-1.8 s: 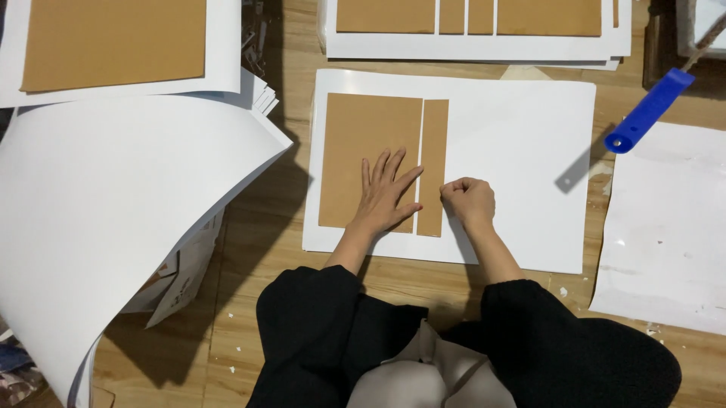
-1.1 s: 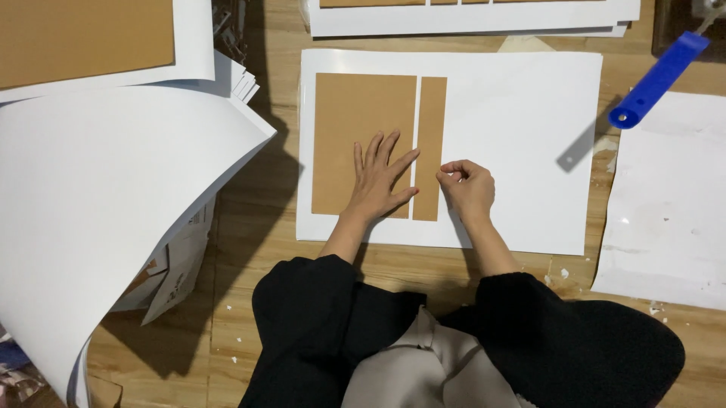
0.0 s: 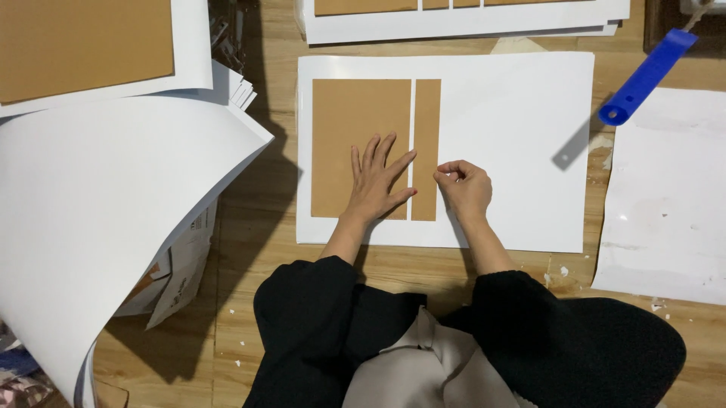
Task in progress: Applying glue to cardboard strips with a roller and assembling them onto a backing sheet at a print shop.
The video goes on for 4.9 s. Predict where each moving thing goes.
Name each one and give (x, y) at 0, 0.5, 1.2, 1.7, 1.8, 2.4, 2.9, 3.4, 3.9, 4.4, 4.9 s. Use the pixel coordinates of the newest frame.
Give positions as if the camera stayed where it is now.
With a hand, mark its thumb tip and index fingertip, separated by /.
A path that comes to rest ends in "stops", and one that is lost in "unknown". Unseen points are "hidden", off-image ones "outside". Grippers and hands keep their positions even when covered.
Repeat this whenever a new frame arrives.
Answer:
narrow brown cardboard strip: hidden hidden hidden hidden hidden hidden hidden hidden outside outside (591, 192)
right hand: (434, 178)/(443, 174) (435, 178)/(442, 174) (435, 179)/(442, 174) (435, 179)/(440, 174) (435, 179)/(441, 174) (435, 179)/(441, 174) (435, 180)/(440, 174) (439, 178)/(443, 173) outside outside (607, 213)/(613, 209)

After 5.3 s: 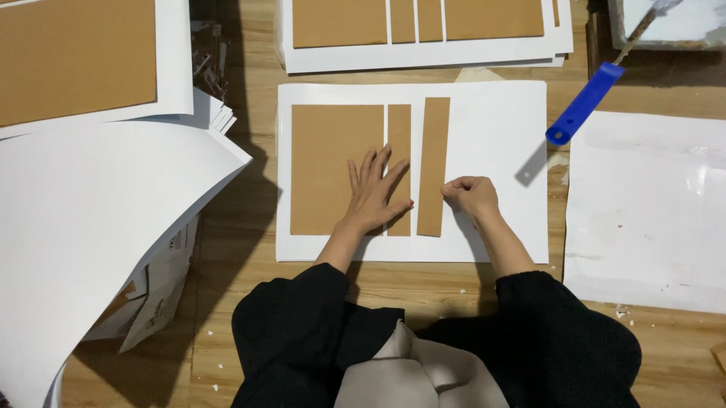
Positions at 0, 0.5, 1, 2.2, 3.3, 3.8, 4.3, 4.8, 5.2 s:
left hand: (415, 202)/(407, 162) (418, 204)/(414, 164) (414, 202)/(413, 163) (414, 202)/(413, 163) (415, 202)/(412, 163) (411, 194)/(407, 157) (388, 200)/(386, 171) stops
right hand: (447, 193)/(447, 192) (439, 195)/(443, 196) (433, 194)/(440, 192) (434, 195)/(439, 191) (433, 195)/(439, 190) (434, 194)/(438, 190) (416, 190)/(416, 181) (410, 196)/(410, 183) (410, 197)/(409, 182)

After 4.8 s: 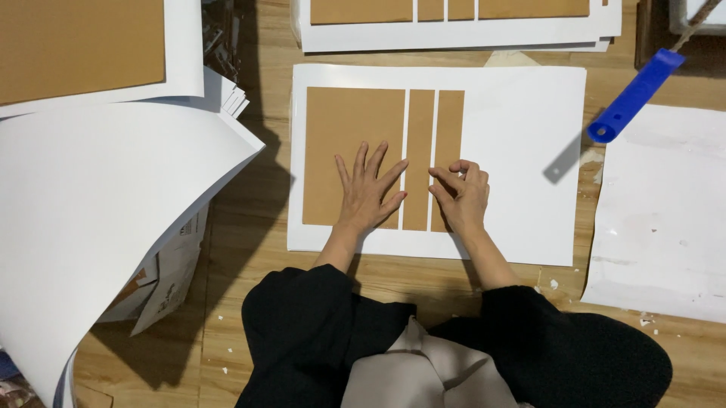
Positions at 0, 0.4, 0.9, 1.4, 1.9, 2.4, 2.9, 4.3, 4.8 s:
large brown cardboard panel: hidden hidden hidden hidden hidden hidden hidden outside (647, 196)
left hand: (405, 192)/(408, 163) (404, 192)/(408, 163) (404, 192)/(407, 163) (404, 193)/(405, 163) (428, 206)/(431, 167) (429, 205)/(431, 167) (432, 209)/(424, 164) (453, 229)/(454, 203) (585, 245)/(611, 219)
right hand: (430, 188)/(431, 173) (429, 189)/(429, 172) (429, 189)/(429, 172) (443, 184)/(445, 171) (451, 195)/(455, 177) (451, 194)/(455, 173) (530, 176)/(533, 163) outside outside

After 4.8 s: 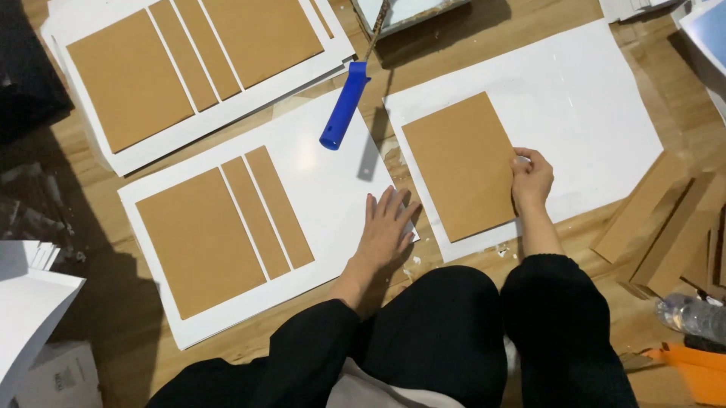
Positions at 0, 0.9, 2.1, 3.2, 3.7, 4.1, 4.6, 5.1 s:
glue roller with blue handle: (355, 78) (391, 64) (601, 320) (605, 247) (613, 257) (630, 313) (543, 239) (601, 345)
left hand: (409, 233)/(417, 204) (413, 317)/(417, 285) (445, 255)/(452, 235) (445, 254)/(449, 234) (447, 253)/(450, 230) (445, 255)/(450, 230) (441, 253)/(451, 230) (428, 279)/(426, 271)
right hand: (515, 164)/(516, 154) (377, 107)/(405, 48) (614, 359)/(600, 318) (603, 282)/(599, 239) (620, 298)/(609, 250) (644, 360)/(625, 309) (551, 275)/(535, 233) outside/(600, 336)

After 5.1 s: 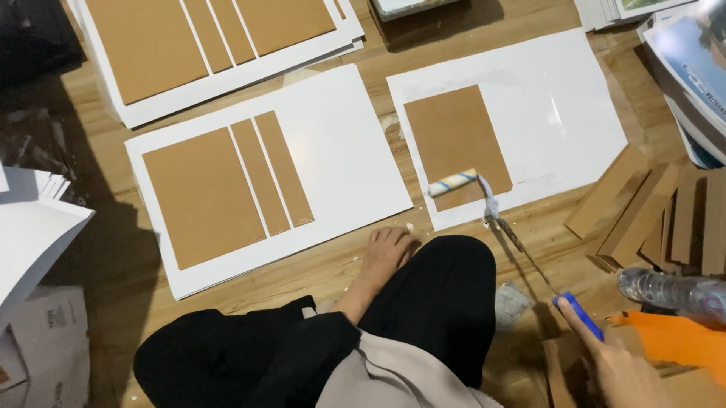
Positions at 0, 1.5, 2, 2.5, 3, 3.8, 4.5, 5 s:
large brown cardboard panel: (457, 147) (457, 147) (456, 151) (460, 145) (378, 132) (335, 144) (336, 155) (335, 157)
glue roller with blue handle: (569, 305) (512, 98) (505, 41) stops
left hand: (416, 245)/(415, 238) (402, 249)/(404, 244) (404, 235)/(412, 227) (429, 221)/(421, 212) (374, 159)/(374, 169) (295, 180)/(294, 178) (295, 183)/(294, 188) (295, 190)/(292, 192)
right hand: (612, 365)/(568, 295) (511, 127)/(527, 94) (501, 133)/(497, 128) (513, 164)/(513, 162) (400, 169)/(398, 174) (383, 151)/(390, 146) (386, 163)/(389, 159) (381, 163)/(385, 158)

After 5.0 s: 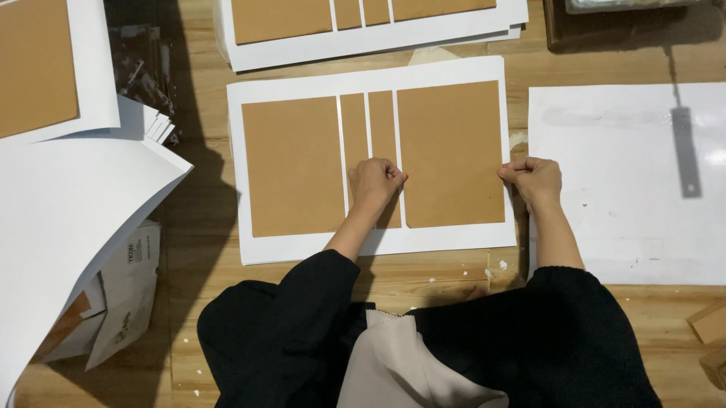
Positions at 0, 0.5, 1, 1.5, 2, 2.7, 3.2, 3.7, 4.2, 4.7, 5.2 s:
left hand: (399, 181)/(396, 182) (407, 193)/(401, 151) stops

